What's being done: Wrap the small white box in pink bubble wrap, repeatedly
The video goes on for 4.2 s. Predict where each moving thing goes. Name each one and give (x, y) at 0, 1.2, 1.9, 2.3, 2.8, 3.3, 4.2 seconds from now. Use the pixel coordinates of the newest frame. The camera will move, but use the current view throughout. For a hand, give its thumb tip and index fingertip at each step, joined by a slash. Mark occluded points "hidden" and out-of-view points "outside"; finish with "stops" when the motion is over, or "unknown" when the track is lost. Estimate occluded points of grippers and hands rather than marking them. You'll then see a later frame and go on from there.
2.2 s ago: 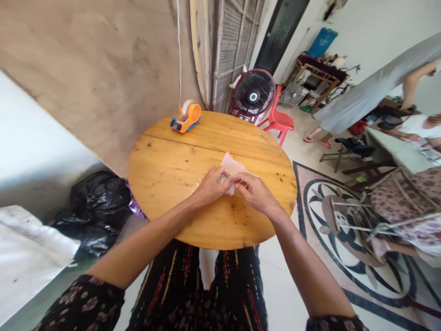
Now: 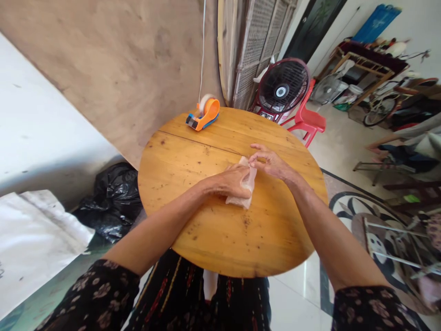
pink bubble wrap: (243, 182) (246, 181) (245, 180) (244, 179) (245, 177) (247, 175) (242, 195)
left hand: (247, 193)/(248, 183) (245, 195)/(247, 191) (244, 194)/(247, 187) (246, 194)/(244, 191) (245, 193)/(242, 196) (243, 193)/(246, 191) (240, 191)/(235, 190)
right hand: (250, 164)/(249, 165) (244, 166)/(249, 165) (244, 162)/(249, 162) (245, 162)/(249, 162) (245, 161)/(250, 161) (248, 158)/(257, 159) (243, 194)/(255, 197)

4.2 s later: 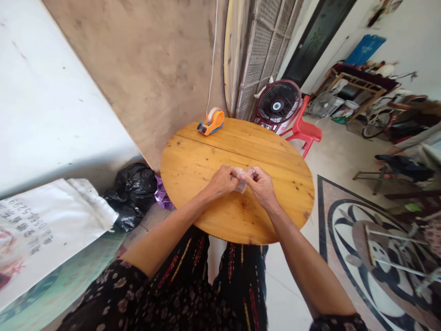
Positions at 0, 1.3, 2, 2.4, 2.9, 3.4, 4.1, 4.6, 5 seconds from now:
left hand: (239, 178)/(236, 178) (234, 185)/(242, 181) (233, 185)/(238, 181) (234, 176)/(230, 180) (232, 172)/(234, 165) (231, 177)/(232, 172) stops
right hand: (241, 175)/(250, 180) (240, 195)/(233, 193) (242, 192)/(239, 187) (233, 190)/(240, 167) (243, 170)/(249, 162) (237, 179)/(236, 174) (241, 167)/(243, 173) (238, 164)/(240, 169) (240, 162)/(242, 168)

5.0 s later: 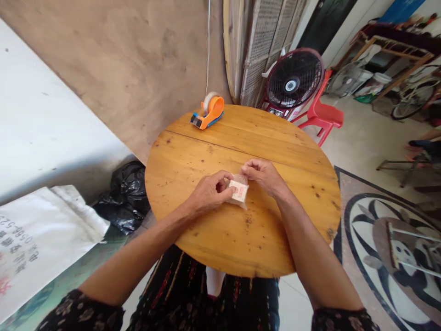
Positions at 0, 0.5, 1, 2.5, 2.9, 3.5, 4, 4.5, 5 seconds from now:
right hand: (242, 168)/(245, 174) (241, 170)/(243, 176) (240, 183)/(238, 188) (238, 198)/(236, 172) (238, 198)/(235, 175) (237, 199)/(235, 183) (236, 198)/(236, 183) stops

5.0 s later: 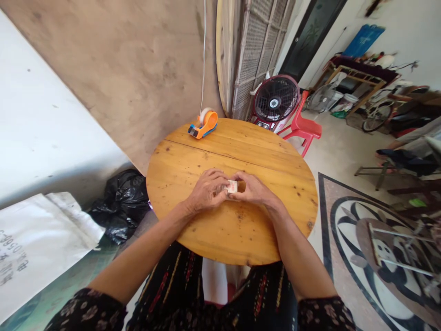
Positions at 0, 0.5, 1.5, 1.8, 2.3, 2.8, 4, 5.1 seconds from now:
left hand: (226, 191)/(230, 186) (225, 189)/(230, 184) (187, 191)/(183, 180) (181, 196)/(179, 185) (181, 195)/(178, 185) (213, 191)/(209, 179) (225, 176)/(226, 177) (227, 178)/(228, 178)
right hand: (231, 196)/(231, 184) (231, 195)/(231, 184) (232, 197)/(233, 185) (231, 196)/(232, 185) (233, 201)/(226, 175) (231, 200)/(228, 181) (236, 200)/(231, 174) (237, 191)/(239, 185)

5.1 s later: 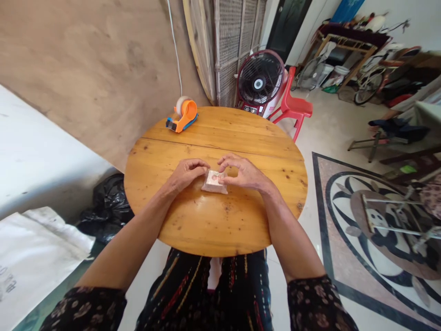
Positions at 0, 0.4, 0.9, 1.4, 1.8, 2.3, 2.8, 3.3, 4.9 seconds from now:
left hand: (208, 170)/(210, 170) (208, 170)/(210, 172) (209, 172)/(212, 171) (209, 174)/(212, 173) (210, 174)/(212, 173) (207, 171)/(207, 168) (212, 176)/(214, 163) (202, 177)/(208, 168) (201, 166)/(209, 164)
right hand: (218, 182)/(221, 176) (218, 181)/(218, 176) (217, 178)/(217, 177) (218, 190)/(212, 164) (219, 187)/(213, 166) (222, 187)/(218, 167) (217, 188)/(213, 172) (230, 189)/(227, 171) (227, 181)/(235, 167)

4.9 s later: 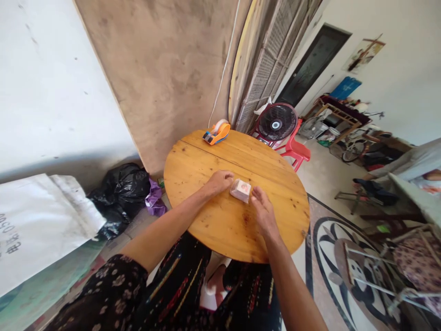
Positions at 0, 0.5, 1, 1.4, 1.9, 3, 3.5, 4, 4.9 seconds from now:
pink bubble wrap: (241, 190) (243, 190) (241, 191) (241, 190) (241, 190) (241, 190) (242, 191) (243, 186) (247, 182)
left hand: (233, 179)/(237, 179) (244, 180)/(246, 180) unknown
right hand: (255, 196)/(258, 187) (250, 189)/(253, 185) (258, 190)/(255, 183) (244, 198)/(249, 185) (246, 197)/(249, 186) (246, 184)/(244, 187) (248, 182)/(246, 185) (251, 174)/(251, 179) (262, 164)/(262, 169)

